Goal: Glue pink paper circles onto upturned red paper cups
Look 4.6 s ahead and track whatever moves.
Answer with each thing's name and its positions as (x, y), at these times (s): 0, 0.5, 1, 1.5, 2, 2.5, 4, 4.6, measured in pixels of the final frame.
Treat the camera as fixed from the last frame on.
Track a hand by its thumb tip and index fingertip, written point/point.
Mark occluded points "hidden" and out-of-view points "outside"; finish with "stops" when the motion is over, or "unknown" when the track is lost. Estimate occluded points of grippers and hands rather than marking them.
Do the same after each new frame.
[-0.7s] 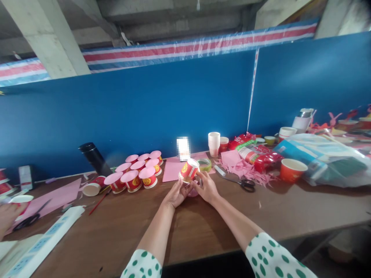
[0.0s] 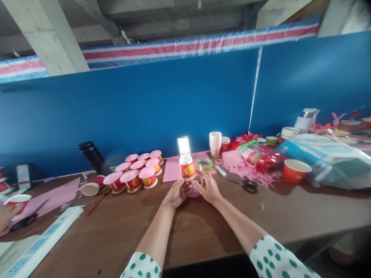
red paper cup with gold emblem: (187, 168) (184, 168) (182, 169) (180, 169) (175, 167) (176, 167) (177, 168) (182, 167)
left hand: (184, 178)/(189, 179) (178, 174)/(183, 174) (181, 176)/(187, 176) (175, 174)/(179, 175) (172, 174)/(175, 173) (175, 175)/(177, 174) (175, 175)/(177, 174) (182, 174)/(183, 173)
right hand: (195, 182)/(196, 170) (194, 187)/(193, 173) (193, 190)/(189, 176) (203, 178)/(197, 169) (203, 175)/(203, 168) (199, 183)/(194, 175) (201, 183)/(198, 178) (200, 179)/(198, 168)

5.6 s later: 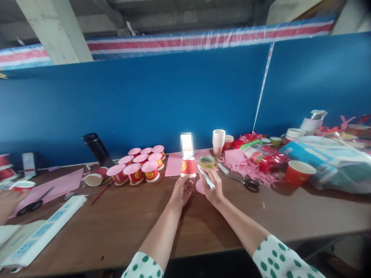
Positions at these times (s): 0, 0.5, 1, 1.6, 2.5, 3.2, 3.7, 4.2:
right hand: (203, 175)/(201, 171) (198, 179)/(197, 177) (198, 180)/(196, 179) (199, 178)/(197, 179) (206, 171)/(204, 173) stops

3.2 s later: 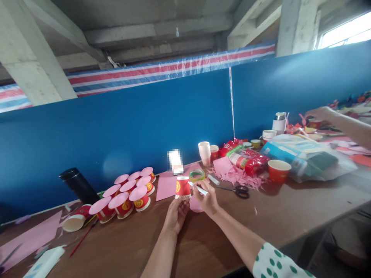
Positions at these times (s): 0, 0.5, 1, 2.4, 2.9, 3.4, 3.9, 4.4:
right hand: (196, 186)/(194, 188) (196, 187)/(195, 189) (195, 188)/(194, 190) (197, 187)/(195, 189) (192, 194)/(191, 194) stops

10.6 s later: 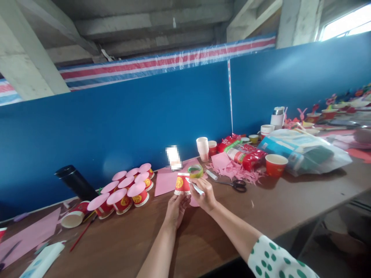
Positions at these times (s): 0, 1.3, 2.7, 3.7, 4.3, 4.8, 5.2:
red paper cup with gold emblem: (183, 184) (184, 184) (181, 183) (180, 183) (176, 181) stops
left hand: (184, 193)/(185, 192) (185, 192)/(185, 192) (180, 192)/(180, 193) (180, 192)/(179, 190) stops
right hand: (192, 185)/(188, 183) (193, 184)/(190, 181) (191, 187)/(188, 184) (193, 184)/(189, 177) (189, 189)/(189, 179) (187, 194)/(186, 181) (187, 195)/(186, 182)

